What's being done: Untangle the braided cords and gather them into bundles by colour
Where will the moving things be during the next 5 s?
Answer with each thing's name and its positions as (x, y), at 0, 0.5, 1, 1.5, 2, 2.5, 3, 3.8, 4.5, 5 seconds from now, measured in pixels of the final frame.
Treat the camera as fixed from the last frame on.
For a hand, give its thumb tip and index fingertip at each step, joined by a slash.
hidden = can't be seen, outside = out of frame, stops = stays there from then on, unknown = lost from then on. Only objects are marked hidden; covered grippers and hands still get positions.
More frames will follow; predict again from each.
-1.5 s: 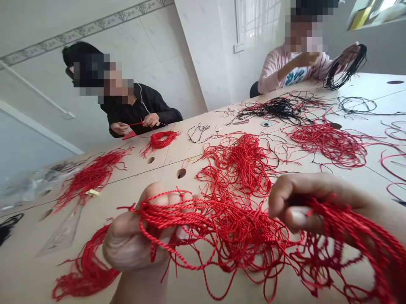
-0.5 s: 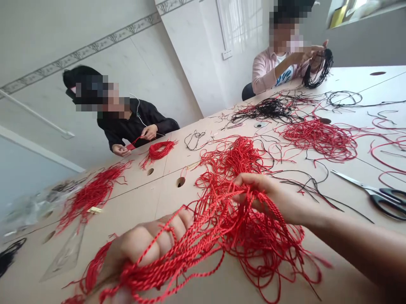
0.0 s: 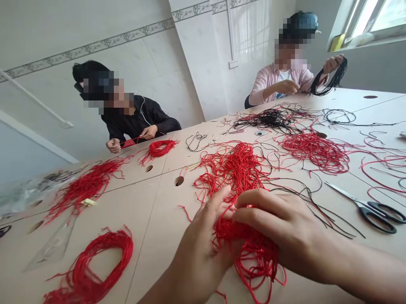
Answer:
gathered bundle of red braided cords: (244, 236) (341, 245) (261, 223) (257, 219) (261, 220) (263, 207) (261, 229) (255, 213) (293, 178) (220, 223)
left hand: (241, 243)/(228, 192) (194, 200)/(192, 193) (165, 203)/(148, 194) (168, 209)/(157, 198) (187, 205)/(179, 197) (200, 199)/(194, 188) (221, 202)/(209, 197) (212, 202)/(213, 194) (173, 181)/(160, 173) (177, 192)/(213, 198)

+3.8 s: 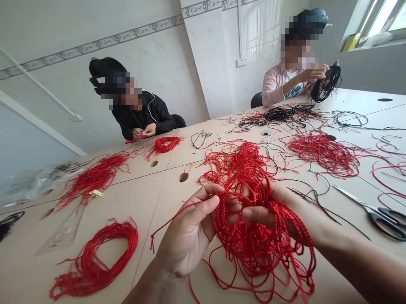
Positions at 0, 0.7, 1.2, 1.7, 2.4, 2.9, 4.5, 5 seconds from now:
gathered bundle of red braided cords: (263, 211) (307, 177) (229, 218) (251, 235) (221, 245) (221, 249) hidden hidden
left hand: (220, 197)/(221, 190) (181, 176)/(168, 167) (188, 185)/(222, 193) (200, 202)/(229, 205) (215, 239)/(228, 215) (210, 231)/(226, 217) (228, 216)/(231, 213) (200, 196)/(197, 184)
right hand: (240, 214)/(238, 210) (270, 167)/(273, 174) (231, 219)/(230, 223) (247, 209)/(235, 206) (253, 254)/(226, 242) (273, 252)/(229, 239) unknown

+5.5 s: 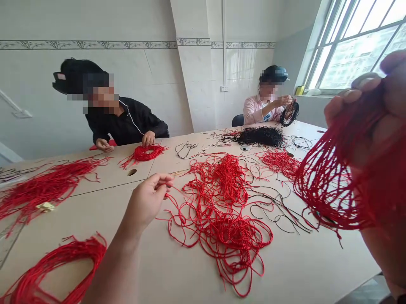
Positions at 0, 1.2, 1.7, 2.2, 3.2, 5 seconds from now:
gathered bundle of red braided cords: (349, 156) (301, 148) (309, 180) (308, 193) (241, 232) hidden
left hand: (170, 187)/(172, 181) (198, 189)/(195, 190) (169, 184)/(163, 176) (156, 185)/(150, 172) (203, 233)/(190, 178) (280, 292)/(253, 223)
right hand: (387, 61)/(349, 72) (294, 95)/(297, 105) unknown

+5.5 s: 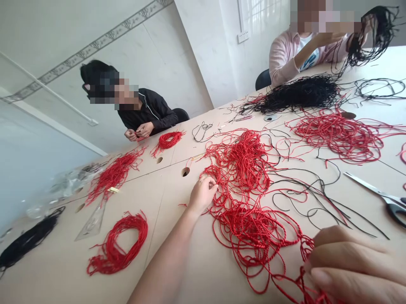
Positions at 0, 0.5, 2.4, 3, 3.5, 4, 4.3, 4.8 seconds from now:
gathered bundle of red braided cords: hidden hidden hidden (294, 282) (281, 262) (278, 261) (272, 258) (278, 262)
left hand: (218, 178)/(217, 177) (188, 177)/(186, 176) (197, 177)/(186, 168) unknown

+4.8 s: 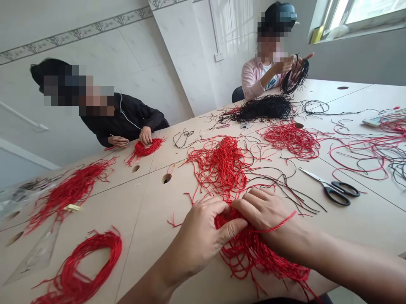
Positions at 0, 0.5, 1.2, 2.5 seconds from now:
gathered bundle of red braided cords: (254, 241) (247, 223) (242, 213) (116, 208)
left hand: (243, 219)/(233, 230) (228, 223)/(228, 211) (209, 218)/(210, 208) (96, 184)/(56, 202)
right hand: (240, 211)/(235, 217) (242, 193)/(240, 202) (239, 184)/(237, 192) (246, 235)/(232, 254)

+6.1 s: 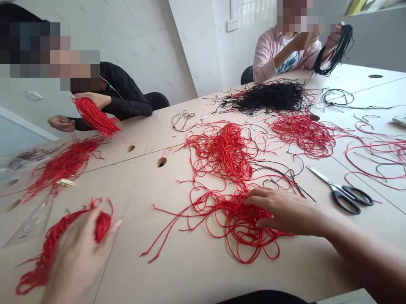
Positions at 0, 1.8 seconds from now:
loose tangle of red cords: (244, 221) (244, 231)
right hand: (261, 218)/(244, 207) (257, 217)/(245, 180)

